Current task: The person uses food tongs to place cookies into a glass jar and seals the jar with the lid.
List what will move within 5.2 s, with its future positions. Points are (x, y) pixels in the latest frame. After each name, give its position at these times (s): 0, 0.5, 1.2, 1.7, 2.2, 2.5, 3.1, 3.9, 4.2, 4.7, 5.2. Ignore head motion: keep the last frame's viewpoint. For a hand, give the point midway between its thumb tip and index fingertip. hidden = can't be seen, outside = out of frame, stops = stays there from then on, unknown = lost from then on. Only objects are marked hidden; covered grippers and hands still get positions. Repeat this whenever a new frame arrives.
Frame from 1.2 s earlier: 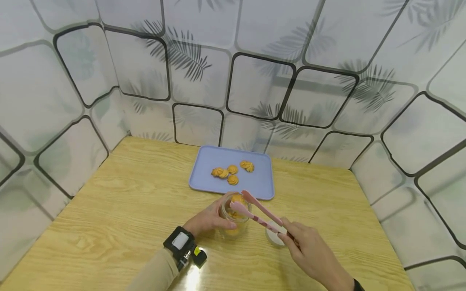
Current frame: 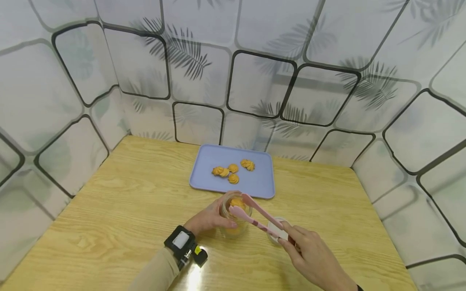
pink food tongs: (263, 220) (263, 220) (264, 220) (273, 186) (267, 173) (262, 173) (264, 177) (268, 197) (264, 210) (262, 217) (262, 218)
golden swirl cookie: (250, 166) (250, 166) (250, 166) (250, 166) (250, 166) (251, 166) (251, 167) (243, 180) (238, 194) (235, 202) (235, 203)
right hand: (279, 230) (279, 230) (278, 231) (283, 199) (276, 182) (272, 180) (275, 188) (281, 206) (280, 218) (279, 224) (279, 226)

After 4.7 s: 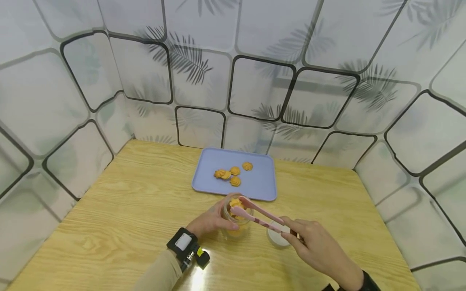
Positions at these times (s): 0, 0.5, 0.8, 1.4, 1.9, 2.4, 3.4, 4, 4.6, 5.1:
pink food tongs: (263, 218) (263, 219) (263, 219) (263, 215) (253, 185) (245, 182) (244, 182) (261, 189) (268, 210) (266, 218)
golden swirl cookie: (226, 175) (226, 175) (226, 175) (226, 175) (226, 175) (226, 175) (229, 175) (243, 179) (242, 195) (240, 203)
right hand: (279, 226) (279, 227) (279, 228) (277, 223) (266, 196) (255, 189) (255, 191) (275, 199) (283, 220) (282, 228)

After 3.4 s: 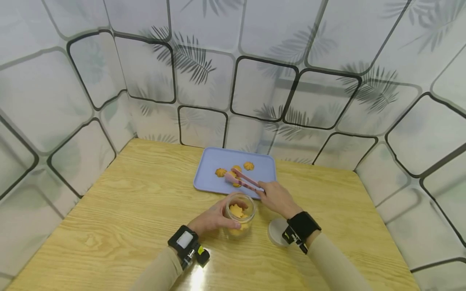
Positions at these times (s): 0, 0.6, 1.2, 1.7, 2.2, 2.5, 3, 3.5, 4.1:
pink food tongs: (246, 182) (263, 189) (270, 209) (268, 217) (266, 218) (266, 217) (265, 218) (265, 218) (271, 186)
golden swirl cookie: (232, 175) (245, 178) (245, 194) (243, 202) (242, 203) (241, 206) (240, 205) (236, 209) (236, 209)
right hand: (257, 191) (277, 198) (284, 219) (284, 227) (283, 227) (283, 227) (282, 227) (282, 227) (285, 197)

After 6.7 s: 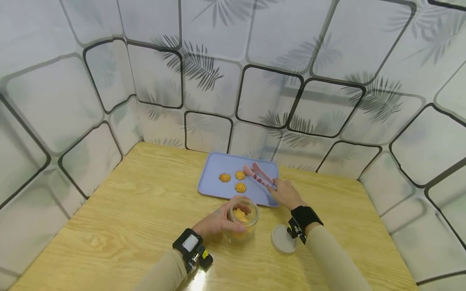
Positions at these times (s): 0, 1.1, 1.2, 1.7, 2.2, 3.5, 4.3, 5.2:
pink food tongs: (262, 178) (263, 176) (263, 176) (267, 183) (268, 184) (269, 220) (268, 216) (247, 184)
golden swirl cookie: (251, 170) (254, 168) (255, 169) (257, 174) (256, 174) (244, 206) (241, 212) (241, 212)
right hand: (269, 186) (270, 184) (270, 184) (276, 188) (278, 193) (285, 232) (285, 227) (257, 190)

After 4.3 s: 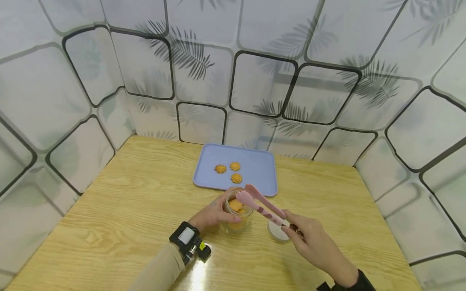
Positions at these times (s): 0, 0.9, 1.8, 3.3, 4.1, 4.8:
pink food tongs: (264, 207) (243, 175) (234, 173) (251, 182) (264, 206) (270, 218)
golden swirl cookie: (220, 169) (220, 169) (222, 167) (228, 170) (236, 190) (242, 200)
right hand: (281, 218) (253, 181) (244, 182) (266, 198) (281, 220) (287, 233)

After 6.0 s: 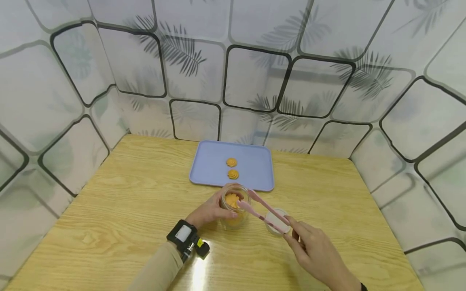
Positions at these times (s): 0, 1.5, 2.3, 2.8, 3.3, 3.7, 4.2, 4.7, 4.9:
pink food tongs: (268, 214) (246, 181) (245, 182) (249, 182) (253, 183) (259, 184) (264, 196) (263, 208) (263, 209)
golden swirl cookie: (233, 175) (234, 175) (234, 174) (236, 174) (238, 173) (243, 173) (242, 180) (239, 192) (240, 193)
right hand: (285, 226) (257, 193) (257, 194) (262, 198) (268, 200) (272, 199) (278, 208) (279, 219) (280, 221)

